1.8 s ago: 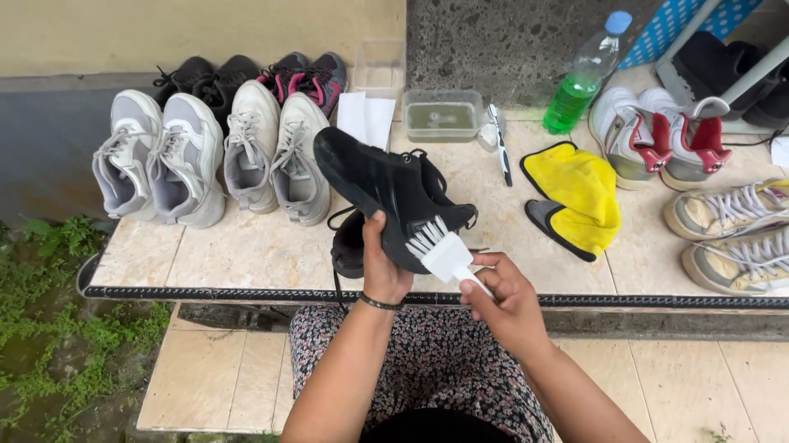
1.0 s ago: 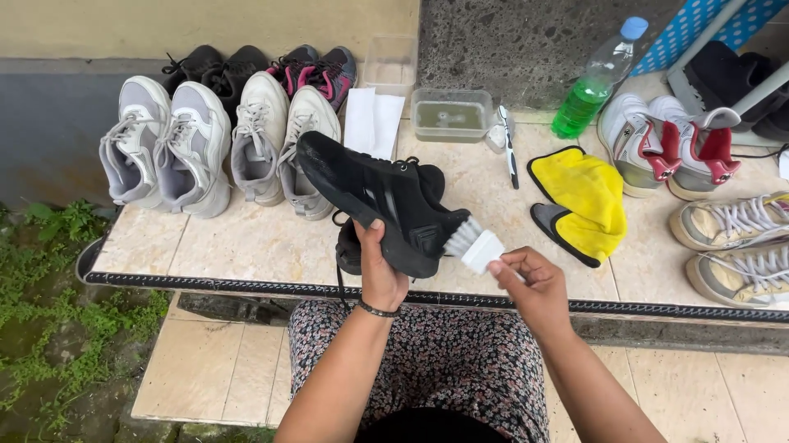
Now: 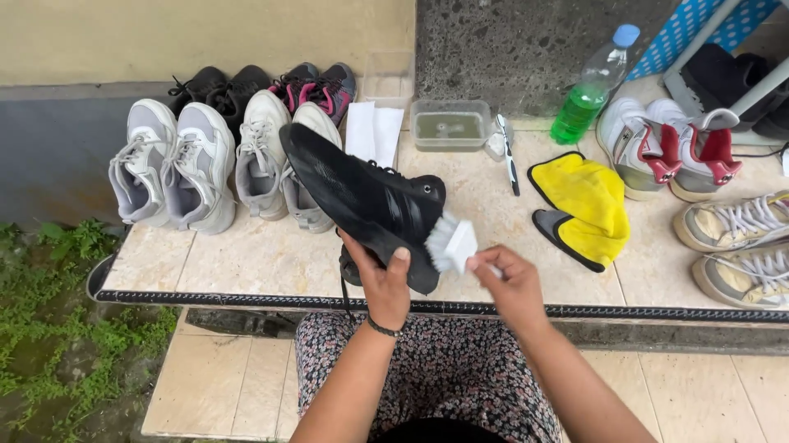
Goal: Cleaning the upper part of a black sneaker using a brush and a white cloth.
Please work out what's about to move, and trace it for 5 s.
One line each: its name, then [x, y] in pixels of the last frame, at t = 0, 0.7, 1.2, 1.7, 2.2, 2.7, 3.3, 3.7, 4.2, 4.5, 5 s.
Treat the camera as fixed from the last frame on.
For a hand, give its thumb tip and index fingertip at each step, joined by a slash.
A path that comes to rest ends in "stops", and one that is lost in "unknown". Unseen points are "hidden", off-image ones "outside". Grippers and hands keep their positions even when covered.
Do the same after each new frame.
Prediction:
black sneaker: [367, 203] [369, 197] [394, 212] [404, 214] [359, 197] [348, 191] [397, 210] [423, 210] [440, 230] [425, 227] [435, 235]
white cleaning brush: [461, 247] [465, 254] [464, 254] [471, 250] [465, 248] [480, 247] [461, 273] [465, 294] [470, 267] [469, 270] [463, 281]
left hand: [403, 243]/[332, 215] [376, 223]/[330, 203] [376, 223]/[383, 206] [383, 215]/[411, 207] [387, 233]/[331, 213] [346, 212]/[314, 192] [375, 219]/[396, 203] [396, 224]/[424, 213] [388, 234]/[442, 231] [391, 245]/[438, 242] [405, 262]/[440, 261]
right hand: [468, 265]/[470, 263] [469, 271]/[477, 266] [471, 264]/[478, 260] [477, 257]/[487, 250] [474, 263]/[484, 259] [489, 263]/[495, 263] [467, 279]/[478, 269] [471, 292]/[480, 277] [485, 265]/[492, 246] [488, 265]/[495, 245] [473, 275]/[476, 258]

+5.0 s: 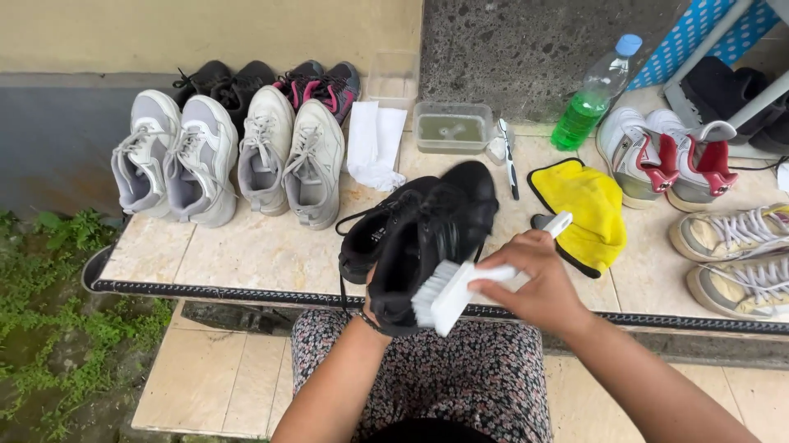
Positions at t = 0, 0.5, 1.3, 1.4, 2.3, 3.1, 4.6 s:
black sneaker: [434, 244] [436, 267] [434, 272] [431, 265] [436, 273] [440, 294] [421, 265]
white cleaning brush: [461, 290] [479, 253] [486, 227] [532, 187] [531, 181] [477, 237] [506, 209]
left hand: [404, 270]/[439, 270] [398, 277]/[422, 278] [409, 288]/[424, 255] [403, 280]/[417, 249] [411, 288]/[424, 255] [422, 303]/[428, 261] [401, 287]/[420, 261]
right hand: [471, 285]/[475, 267] [500, 256]/[504, 238] [505, 232]/[508, 221] [536, 197]/[550, 189] [541, 188]/[555, 180] [505, 239]/[510, 224] [525, 217]/[533, 201]

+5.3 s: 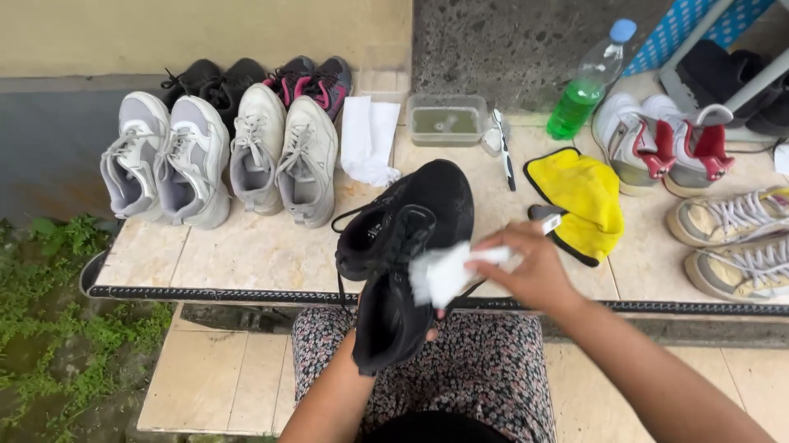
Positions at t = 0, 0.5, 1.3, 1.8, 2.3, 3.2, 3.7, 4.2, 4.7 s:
black sneaker: [415, 261] [414, 261] [423, 275] [433, 246] [449, 242] [453, 242] [453, 236] [440, 229] [437, 228]
black sneaker: [372, 229] [372, 229] [372, 229] [372, 229] [372, 229] [391, 223] [360, 216] [356, 228] [349, 231]
white cleaning brush: [456, 271] [458, 288] [480, 246] [548, 206] [504, 219] [521, 213] [509, 193] [483, 184] [495, 164]
left hand: [369, 318]/[394, 297] [359, 326]/[388, 311] [387, 261]/[419, 260] [401, 250]/[430, 253] [433, 245]/[447, 240] [392, 240]/[382, 212] [362, 230]/[342, 210] [367, 235]/[337, 210] [453, 221]/[455, 221]
right hand: [473, 267]/[476, 250] [477, 279]/[480, 263] [499, 249]/[503, 239] [509, 237]/[525, 245] [469, 259]/[493, 258] [473, 248]/[496, 248] [470, 228]/[489, 230] [450, 224]/[471, 223] [465, 219]/[481, 210]

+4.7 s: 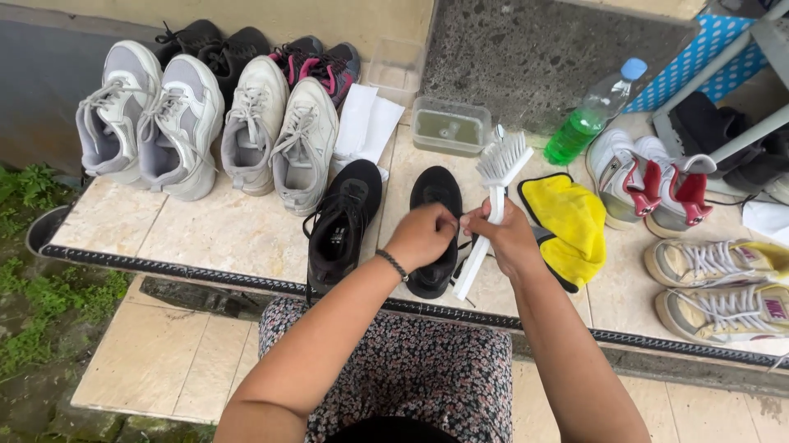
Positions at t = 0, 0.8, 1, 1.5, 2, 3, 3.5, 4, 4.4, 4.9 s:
black sneaker: [434, 228] [422, 213] [422, 211] [421, 215] [426, 210] [420, 220] [420, 220] [420, 217] [422, 217] [412, 220]
white cleaning brush: [501, 172] [518, 205] [486, 205] [462, 192] [486, 180] [454, 192] [435, 200] [538, 169] [421, 208] [496, 203]
left hand: [451, 223]/[453, 223] [430, 195]/[442, 191] [426, 247]/[440, 250] [404, 264]/[413, 278] [419, 259]/[423, 262] [424, 201]/[421, 203] [415, 198]/[414, 211] [398, 204]/[400, 213] [392, 206]/[396, 218] [367, 220]/[364, 212]
right hand: [462, 222]/[480, 216] [496, 234]/[503, 227] [509, 223]/[505, 214] [486, 207]/[488, 186] [462, 208]/[467, 209] [474, 211]/[470, 209] [454, 216]/[454, 215] [537, 185]/[531, 196] [437, 216]/[440, 219] [502, 219]/[506, 221]

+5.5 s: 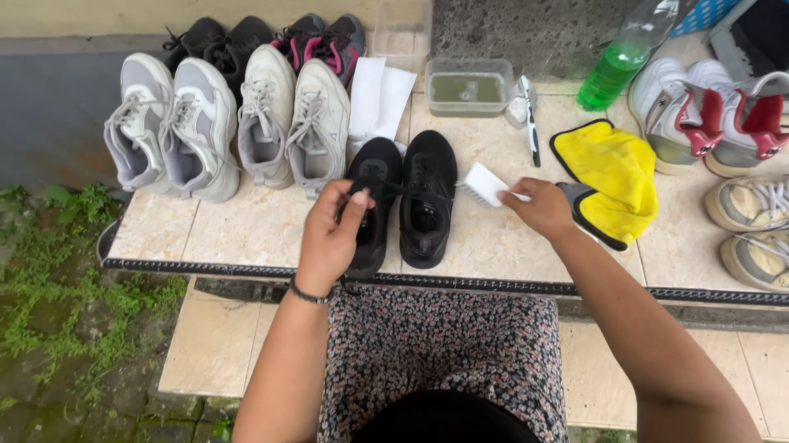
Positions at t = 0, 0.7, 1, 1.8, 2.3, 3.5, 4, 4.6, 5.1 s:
black sneaker: [427, 198] [439, 218] [453, 236] [435, 244] [436, 245] [437, 234] stops
white cleaning brush: [487, 186] [497, 213] [466, 239] [481, 213] [498, 177] [467, 194] [484, 185] [448, 232] [470, 199]
left hand: [361, 194]/[367, 194] [428, 215]/[424, 236] [403, 205]/[424, 242] [389, 213]/[395, 253] [385, 210]/[391, 252] [380, 202]/[394, 242] [369, 203]/[396, 246] stops
right hand: [501, 195]/[510, 193] [511, 218]/[515, 207] [478, 235]/[489, 222] [498, 213]/[508, 201] [504, 179]/[518, 171] [481, 193]/[491, 178] [495, 182]/[510, 174] [465, 225]/[473, 209] [485, 198]/[495, 188]

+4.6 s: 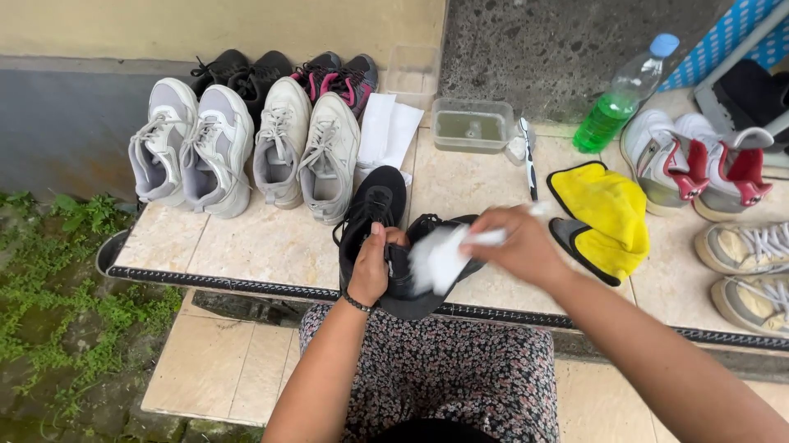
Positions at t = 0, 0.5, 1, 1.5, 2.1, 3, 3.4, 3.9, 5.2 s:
black sneaker: [432, 265] [433, 260] [439, 265] [433, 269] [440, 264] [441, 262] [451, 260] [443, 233] [443, 227]
white cleaning brush: [446, 256] [468, 226] [485, 213] [518, 205] [580, 213] [540, 207] [458, 286] [510, 213] [515, 241]
left hand: [376, 223]/[393, 264] [375, 219]/[394, 263] [383, 221]/[407, 269] [372, 232]/[391, 277] [340, 236]/[367, 275] [392, 248]/[390, 281] [411, 254]/[403, 284] [451, 242]/[441, 264] [465, 270]/[461, 260]
right hand: [463, 250]/[470, 236] [482, 226]/[492, 217] [494, 214]/[510, 207] [523, 205]/[542, 203] [590, 227]/[588, 230] [545, 215]/[559, 216] [476, 286]/[479, 272] [515, 234]/[515, 236] [528, 265]/[525, 252]

